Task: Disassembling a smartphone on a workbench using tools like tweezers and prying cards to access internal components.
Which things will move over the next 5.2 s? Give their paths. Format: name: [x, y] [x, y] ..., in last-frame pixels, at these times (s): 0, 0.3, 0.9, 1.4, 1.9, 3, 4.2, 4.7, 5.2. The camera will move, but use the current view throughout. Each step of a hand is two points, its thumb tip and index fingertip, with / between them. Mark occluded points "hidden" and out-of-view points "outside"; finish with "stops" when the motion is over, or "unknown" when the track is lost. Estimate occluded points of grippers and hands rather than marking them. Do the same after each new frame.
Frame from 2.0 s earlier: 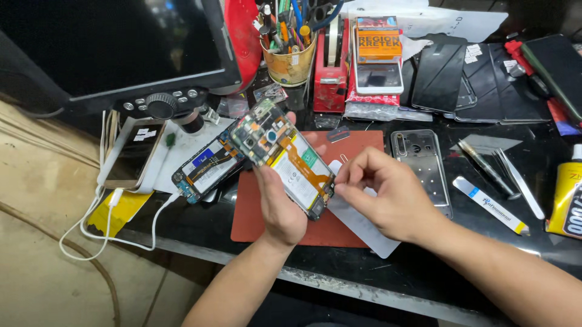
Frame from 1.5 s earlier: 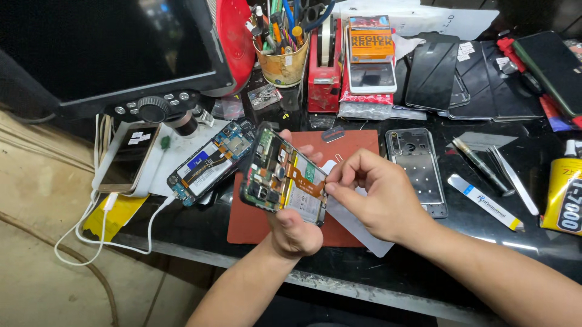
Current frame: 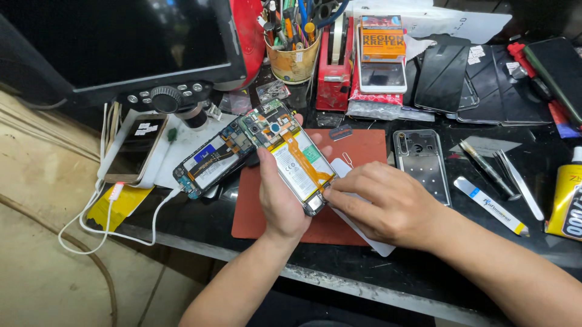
opened smartphone chassis: [291, 157] [291, 158] [296, 157] [304, 163] [303, 164] [316, 172] [316, 170] [319, 172] [313, 178]
orange flex cable: [307, 164] [304, 164] [306, 166] [307, 166] [462, 146] hidden [412, 164] stops
phone battery with green pull tab: [300, 167] [299, 167] [305, 167] [310, 171] [307, 173] [319, 187] [320, 183] [324, 183] [322, 191]
left hand: [260, 152]/[294, 120] [259, 151]/[295, 121] [270, 150]/[297, 129] [285, 144]/[319, 128] [270, 149]/[315, 127] [289, 159]/[335, 140] [294, 159]/[339, 140] [342, 194]/[348, 161] [334, 205]/[332, 147]
right hand: [336, 207]/[327, 194] [342, 213]/[326, 195] [339, 201]/[337, 196] [334, 204]/[326, 199] [460, 143]/[454, 140] [338, 170]/[339, 158] [328, 186]/[339, 168] [337, 178]/[352, 189] [341, 173]/[354, 189]

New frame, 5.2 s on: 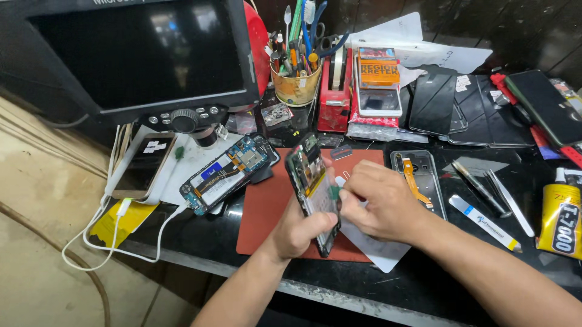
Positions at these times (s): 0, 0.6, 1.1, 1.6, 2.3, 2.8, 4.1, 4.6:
opened smartphone chassis: [314, 191] [313, 191] [313, 191] [304, 186] [338, 208] [339, 210] [338, 214] [340, 197]
phone battery with green pull tab: [323, 203] [322, 206] [322, 203] [310, 197] [338, 221] [339, 222] [337, 226] [338, 218]
left hand: [334, 216]/[332, 162] [326, 212]/[339, 153] [326, 206]/[329, 154] [312, 184]/[329, 152] [352, 207]/[370, 197] [343, 204]/[366, 200] [342, 207]/[366, 207] [343, 193]/[370, 199]
right hand: [340, 187]/[352, 201] [350, 183]/[362, 198] [347, 181]/[357, 195] [361, 165]/[368, 187] [354, 217]/[367, 243] [359, 219]/[374, 241] [354, 221]/[370, 246] [354, 223]/[363, 245]

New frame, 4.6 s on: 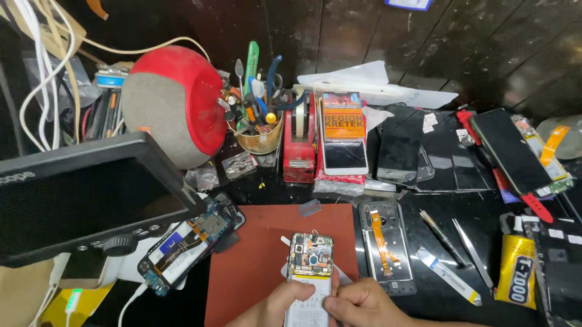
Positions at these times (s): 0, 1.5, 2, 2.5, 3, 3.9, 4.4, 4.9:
opened smartphone chassis: [309, 283] [305, 283] [307, 285] [306, 289] [296, 279] [304, 289] [304, 296] [296, 286]
phone battery with green pull tab: [308, 303] [305, 297] [307, 300] [307, 303] [297, 292] [305, 302] [305, 310] [297, 301]
left hand: [312, 283]/[339, 280] [308, 260]/[332, 280] [310, 262]/[337, 280] [310, 268]/[335, 284] [294, 256]/[321, 267] [305, 264]/[331, 283] [306, 275]/[331, 294] [295, 267]/[326, 277]
right hand: [325, 304]/[335, 326] [327, 291]/[344, 321] [330, 294]/[350, 326] [331, 299]/outside [331, 289]/[322, 309] [327, 298]/outside [327, 310]/outside [328, 303]/outside

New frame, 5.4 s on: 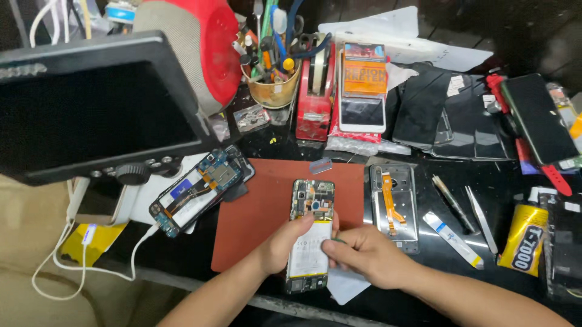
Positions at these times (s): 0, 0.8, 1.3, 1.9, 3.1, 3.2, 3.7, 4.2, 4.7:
opened smartphone chassis: [309, 236] [318, 242] [313, 247] [302, 226] [296, 290] [292, 288] [281, 308] [246, 250] [248, 250]
phone battery with green pull tab: [309, 249] [316, 255] [313, 261] [322, 250] [337, 307] [335, 304] [342, 307] [473, 311] [461, 326]
left hand: [312, 217]/[337, 230] [314, 220]/[341, 237] [313, 226]/[339, 237] [310, 217]/[327, 221] [333, 324]/[314, 269] [330, 320]/[305, 264] [321, 322]/[293, 278] [249, 250]/[268, 219] [242, 254]/[261, 220]
right hand: [325, 246]/[335, 268] [335, 255]/[355, 279] [336, 258]/[358, 283] [365, 241]/[351, 251] [338, 320]/[337, 319] [337, 318]/[339, 319] [343, 311]/[349, 326] [481, 312]/[478, 294] outside/[447, 309]

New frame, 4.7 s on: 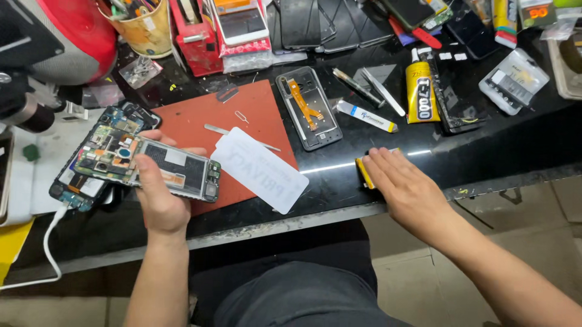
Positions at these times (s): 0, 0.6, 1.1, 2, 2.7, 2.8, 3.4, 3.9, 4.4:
opened smartphone chassis: [150, 163] [159, 166] [160, 167] [163, 163] [165, 166] [163, 166] [158, 168] [164, 166] [164, 169]
phone battery with green pull tab: [380, 170] [424, 143] [373, 168] hidden [371, 165] [377, 157] [380, 153] [390, 154] [375, 150]
left hand: [136, 160]/[159, 136] [150, 159]/[166, 141] [153, 162]/[168, 138] [163, 159]/[176, 139] [161, 160]/[177, 142] [157, 160]/[175, 138] [152, 162]/[170, 138] [160, 163]/[179, 144] [159, 163]/[177, 144]
right hand: [384, 177]/[364, 160] [445, 135]/[405, 122] [350, 214]/[356, 154] [412, 192]/[450, 128] [359, 186]/[365, 154] [361, 175]/[366, 150] [363, 201]/[369, 146] [379, 166]/[387, 141] [354, 219]/[360, 153]

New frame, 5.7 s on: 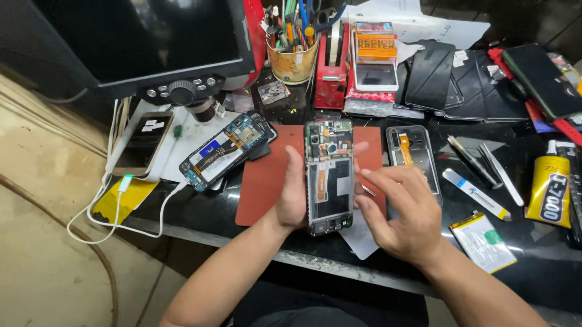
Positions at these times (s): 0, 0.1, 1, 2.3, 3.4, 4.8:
opened smartphone chassis: [329, 176] [333, 177] [349, 179] [321, 174] [334, 185] [342, 193]
left hand: [285, 145]/[364, 147] [290, 150]/[363, 146] [340, 188]/[367, 150] [299, 176]/[332, 140] [309, 167]/[354, 148] [327, 174]/[371, 159]
right hand: [359, 195]/[362, 172] [355, 197]/[357, 175] [348, 203]/[351, 218] [337, 199]/[347, 201] [349, 203]/[360, 205] [352, 186]/[360, 191]

